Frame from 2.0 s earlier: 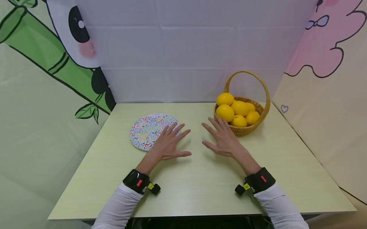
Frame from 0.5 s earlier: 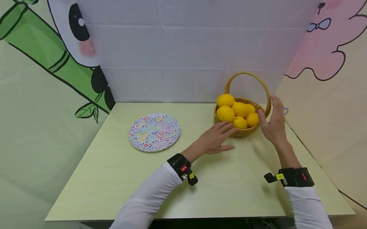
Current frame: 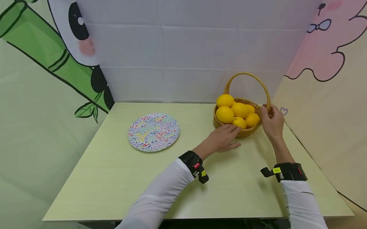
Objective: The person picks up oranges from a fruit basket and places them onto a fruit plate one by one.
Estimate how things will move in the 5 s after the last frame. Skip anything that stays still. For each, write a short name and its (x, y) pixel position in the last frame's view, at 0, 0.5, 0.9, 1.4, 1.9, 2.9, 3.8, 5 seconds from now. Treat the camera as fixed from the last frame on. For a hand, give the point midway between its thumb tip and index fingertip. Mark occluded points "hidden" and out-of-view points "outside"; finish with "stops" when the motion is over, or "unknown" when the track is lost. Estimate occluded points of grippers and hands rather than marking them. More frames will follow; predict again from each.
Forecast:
wicker basket with handle: (241, 117) (240, 117) (238, 118) (232, 121) (224, 124) (217, 126) stops
yellow-orange citrus fruit: (225, 114) (225, 114) (222, 116) (216, 118) (208, 122) (202, 127) stops
yellow-orange citrus fruit: (225, 101) (225, 101) (223, 102) (219, 104) (210, 108) (201, 112) stops
yellow-orange citrus fruit: (240, 110) (240, 110) (237, 112) (232, 115) (224, 118) (217, 121) stops
left hand: (235, 136) (232, 135) (227, 134) (221, 135) (215, 139) (211, 144) (206, 128) (205, 128)
right hand: (256, 107) (254, 111) (251, 113) (245, 117) (239, 119) (234, 121) stops

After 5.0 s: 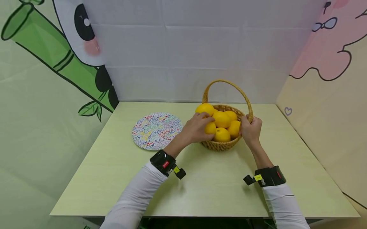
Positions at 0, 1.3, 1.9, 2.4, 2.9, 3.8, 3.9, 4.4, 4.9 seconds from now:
yellow-orange citrus fruit: (208, 128) (203, 120) (184, 111) (168, 109) (161, 109) stops
left hand: (209, 127) (202, 119) (184, 110) (168, 108) (160, 107) stops

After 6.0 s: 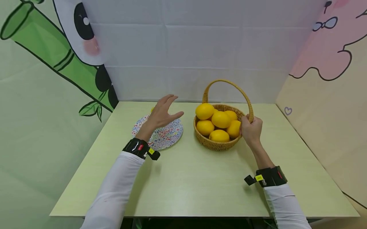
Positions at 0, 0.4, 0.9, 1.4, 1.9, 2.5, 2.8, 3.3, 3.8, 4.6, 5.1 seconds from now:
yellow-orange citrus fruit: (205, 111) (205, 111) (205, 111) (206, 111) (207, 111) (207, 111) (207, 112) (206, 111) (204, 109) (198, 111) (192, 114)
left hand: (175, 105) (191, 109) (205, 110) (207, 110) (206, 112) (206, 112) (205, 112) (204, 111) (203, 109) (197, 110) (190, 113)

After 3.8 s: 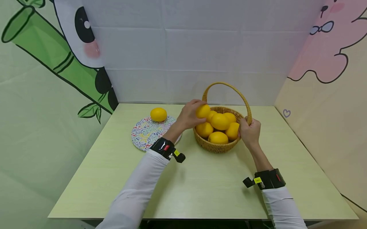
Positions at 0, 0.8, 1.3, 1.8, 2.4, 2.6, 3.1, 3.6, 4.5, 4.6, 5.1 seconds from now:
yellow-orange citrus fruit: (202, 111) (197, 113) (190, 116) (177, 115) (151, 113) (146, 112) (141, 115) (140, 117) (144, 117) stops
left hand: (202, 111) (196, 112) (189, 115) (176, 115) (151, 111) (146, 110) (139, 112) (138, 114) (141, 115) stops

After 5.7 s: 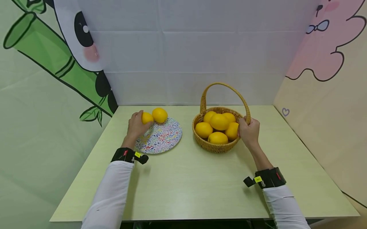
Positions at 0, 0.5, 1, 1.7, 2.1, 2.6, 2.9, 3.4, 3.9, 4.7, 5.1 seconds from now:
left hand: (142, 116) (141, 116) (148, 108) (178, 108) (197, 113) (213, 120) (219, 122) (224, 123) (223, 123) (223, 123) (226, 121)

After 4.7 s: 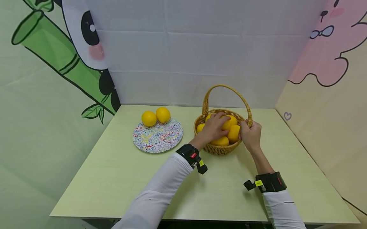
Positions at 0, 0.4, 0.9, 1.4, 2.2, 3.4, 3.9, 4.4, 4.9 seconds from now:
yellow-orange citrus fruit: (222, 125) (225, 124) (225, 121) (220, 120) (195, 114) (174, 119) stops
left hand: (224, 124) (227, 123) (227, 121) (220, 118) (194, 113) (172, 116) stops

